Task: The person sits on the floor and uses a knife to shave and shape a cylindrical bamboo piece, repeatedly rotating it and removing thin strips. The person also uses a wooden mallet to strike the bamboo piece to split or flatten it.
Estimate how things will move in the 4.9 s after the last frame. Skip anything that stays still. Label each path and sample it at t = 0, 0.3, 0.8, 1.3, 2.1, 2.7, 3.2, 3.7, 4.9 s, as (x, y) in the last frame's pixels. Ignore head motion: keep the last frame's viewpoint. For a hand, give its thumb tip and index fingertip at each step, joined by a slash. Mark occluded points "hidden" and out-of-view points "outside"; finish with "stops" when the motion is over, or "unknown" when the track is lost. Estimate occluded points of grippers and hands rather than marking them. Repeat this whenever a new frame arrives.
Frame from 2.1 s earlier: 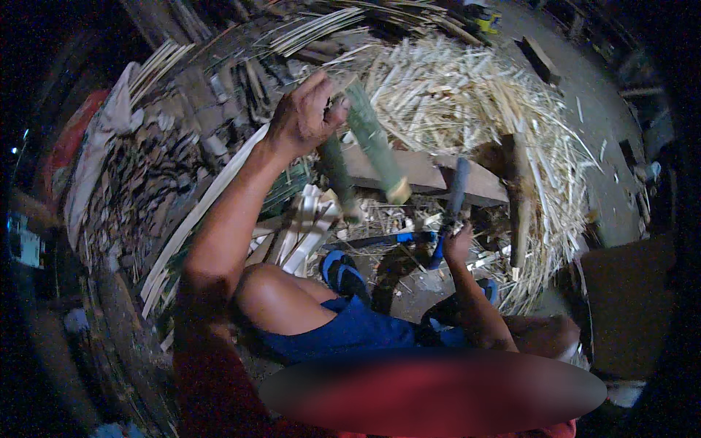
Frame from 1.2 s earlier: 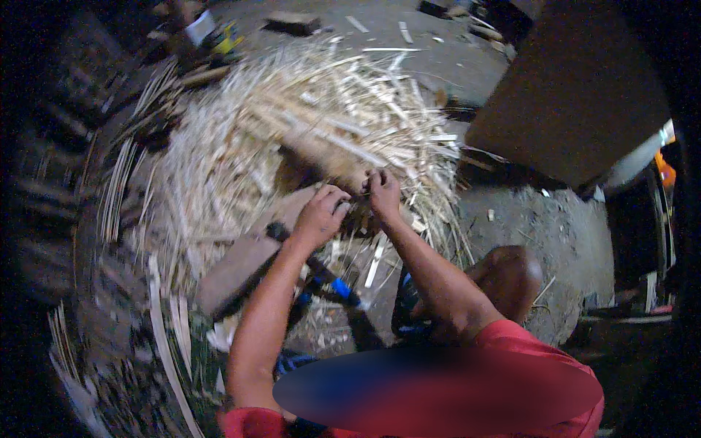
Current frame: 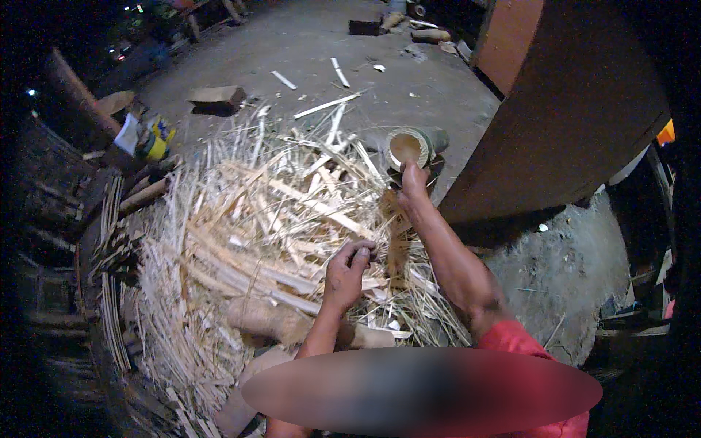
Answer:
blue-handled machete: (305, 417) (305, 417) (305, 417) (306, 375) (295, 355) (204, 411) (189, 405) (186, 393) (197, 400)
green bamboo cylinder: (416, 146) (332, 165) (210, 418) outside outside outside outside outside outside
left hand: (367, 248)/(371, 243) (290, 290)/(296, 269) (203, 432)/(192, 411) outside outside outside outside outside outside
right hand: (403, 159)/(400, 162) (371, 198)/(360, 189) (326, 389)/(317, 374) (337, 381)/(339, 371) (344, 356)/(336, 340) (271, 416)/(261, 406) (266, 416)/(256, 407) (263, 413)/(249, 399) (279, 416)/(267, 406)

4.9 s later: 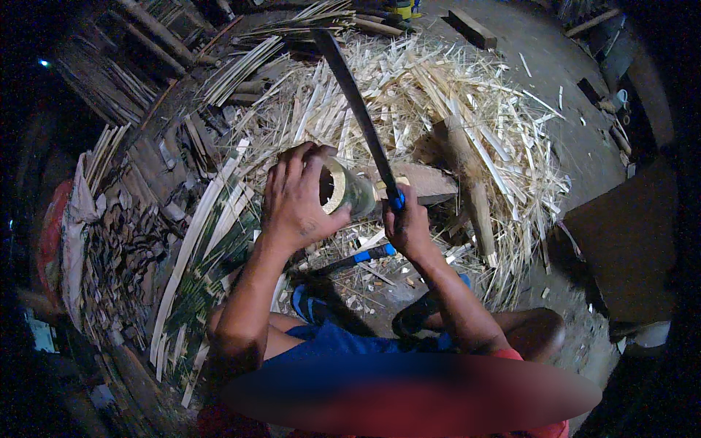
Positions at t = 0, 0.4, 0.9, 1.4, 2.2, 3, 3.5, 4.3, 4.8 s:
blue-handled machete: (364, 126) (369, 149) (381, 207) (370, 183) (365, 181) (404, 197) (370, 210) (382, 217) (386, 217)
green bamboo cylinder: (343, 189) (341, 191) (333, 183) (329, 187) (321, 184) (319, 209) (319, 209) (321, 204) (336, 217)
left hand: (337, 202)/(326, 150) (339, 205)/(329, 152) (329, 177)/(292, 134) (325, 196)/(299, 151) (324, 184)/(292, 152) (344, 206)/(321, 151) (313, 222)/(287, 183) (311, 217)/(279, 186) (324, 244)/(307, 202)
right hand: (389, 213)/(397, 194) (387, 212)/(397, 198) (389, 251)/(398, 243) (374, 218)/(380, 213) (371, 223)/(378, 222) (404, 237)/(412, 222) (379, 233)/(386, 218) (382, 236)/(389, 223) (389, 230)/(396, 218)

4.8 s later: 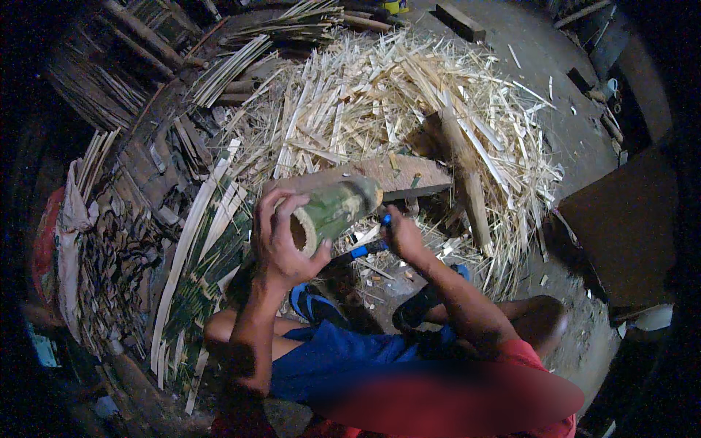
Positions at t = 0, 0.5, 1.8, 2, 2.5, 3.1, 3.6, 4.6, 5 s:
blue-handled machete: (382, 210) (376, 184) (369, 172) (385, 188) (375, 174) (367, 187) (362, 196) (388, 180) (390, 186)
green bamboo cylinder: (334, 210) (333, 218) (333, 196) (334, 198) (328, 192) (338, 201) (340, 207) (338, 215) (331, 198)
left hand: (323, 239)/(304, 196) (316, 254)/(306, 215) (314, 211)/(296, 182) (312, 209)/(296, 180) (302, 205)/(281, 183) (315, 221)/(305, 192) (321, 235)/(310, 207) (314, 248)/(300, 214) (302, 223)/(283, 182)
right hand: (386, 223)/(392, 211) (398, 217)/(404, 207) (385, 216)/(391, 206) (389, 216)/(396, 202) (384, 210)/(393, 200) (385, 216)/(387, 200) (391, 218)/(396, 207) (403, 217)/(408, 212) (398, 223)/(407, 211)

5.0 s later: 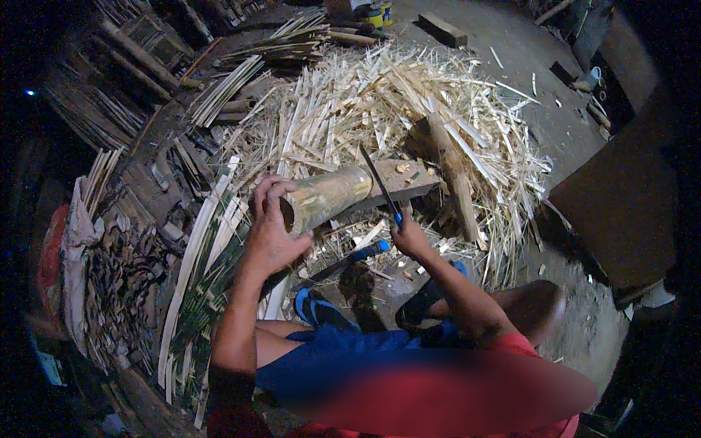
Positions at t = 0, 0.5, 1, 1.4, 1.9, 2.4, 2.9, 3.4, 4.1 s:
blue-handled machete: (382, 189) (373, 174) (369, 171) (370, 178) (352, 186) (354, 202) (392, 201) (393, 183) (400, 188)
green bamboo cylinder: (326, 197) (329, 195) (340, 198) (343, 201) (344, 202) (347, 210) (348, 218) (340, 208) (331, 153)
left hand: (302, 222)/(284, 184) (314, 223)/(294, 199) (331, 229)/(318, 204) (330, 236)/(319, 210) (330, 237)/(322, 210) (332, 254)/(332, 230) (345, 280)/(350, 256) (325, 243)/(317, 219) (333, 155)/(318, 134)
right hand: (392, 224)/(401, 212) (387, 205)/(397, 198) (388, 209)/(393, 195) (391, 211)/(394, 201) (396, 221)/(394, 206) (388, 221)/(392, 211) (398, 217)/(396, 205) (411, 214)/(414, 207) (409, 230)/(412, 212)

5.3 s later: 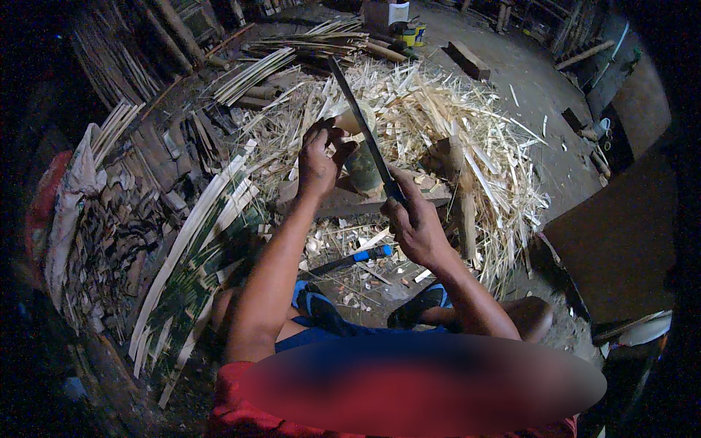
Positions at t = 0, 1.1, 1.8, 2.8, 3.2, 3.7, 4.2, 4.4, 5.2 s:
blue-handled machete: (367, 137) (388, 160) (362, 164) (375, 200) (303, 145) (310, 168) (329, 179) (328, 177) (332, 185)
wooden log mallet: (462, 194) (461, 179) (462, 186) (338, 82) outside outside outside (420, 4) (396, 133)
left hand: (347, 145)/(339, 128) (371, 184)/(396, 193) (372, 179)/(394, 194) (376, 166)/(393, 187) (317, 175)/(319, 173) (331, 193)/(320, 184) (334, 202)/(321, 183) (333, 202)/(321, 188) (326, 210)/(318, 195)
right hand: (393, 202)/(393, 170) (452, 214)/(465, 204) (463, 239)/(474, 234) (451, 125)/(428, 77) (431, 63)/(445, 7) (416, 93)/(416, 31) (426, 88)/(436, 22) (411, 79)/(422, 26) (420, 193)/(432, 152)

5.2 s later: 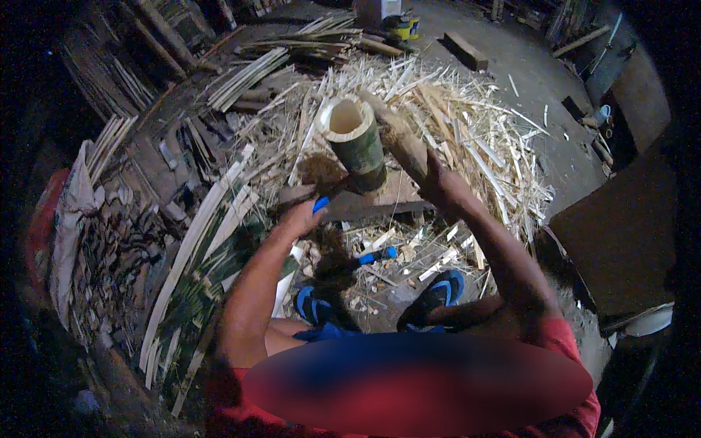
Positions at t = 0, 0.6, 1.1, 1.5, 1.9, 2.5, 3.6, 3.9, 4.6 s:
blue-handled machete: (332, 194) (339, 195) (339, 195) (387, 219) (367, 196) (409, 220) (437, 197) (397, 177) (439, 140)
green bamboo cylinder: (354, 142) (346, 172) (352, 157) (368, 151) (342, 153) (367, 165) (354, 192) (341, 195) (345, 187)
wooden log mallet: (396, 137) (415, 76) (479, 175) (495, 251) stops
split bamboo half: hidden hidden hidden hidden hidden (446, 152) (473, 196) stops
left hand: (327, 216)/(319, 200) (331, 153)/(324, 133) (355, 131)/(333, 111) (375, 169)/(367, 143) (350, 149)/(337, 134) (416, 166)/(417, 133) (373, 203)/(336, 177) (369, 204)/(326, 176) (364, 191)/(318, 167)
right hand: (423, 195)/(434, 152) (422, 175)/(444, 132) (455, 214)/(487, 207) (373, 188)/(360, 196) (381, 220)/(385, 209) (408, 240)/(416, 238) (401, 239)/(402, 204) (389, 239)/(386, 209) (386, 231)/(384, 195)

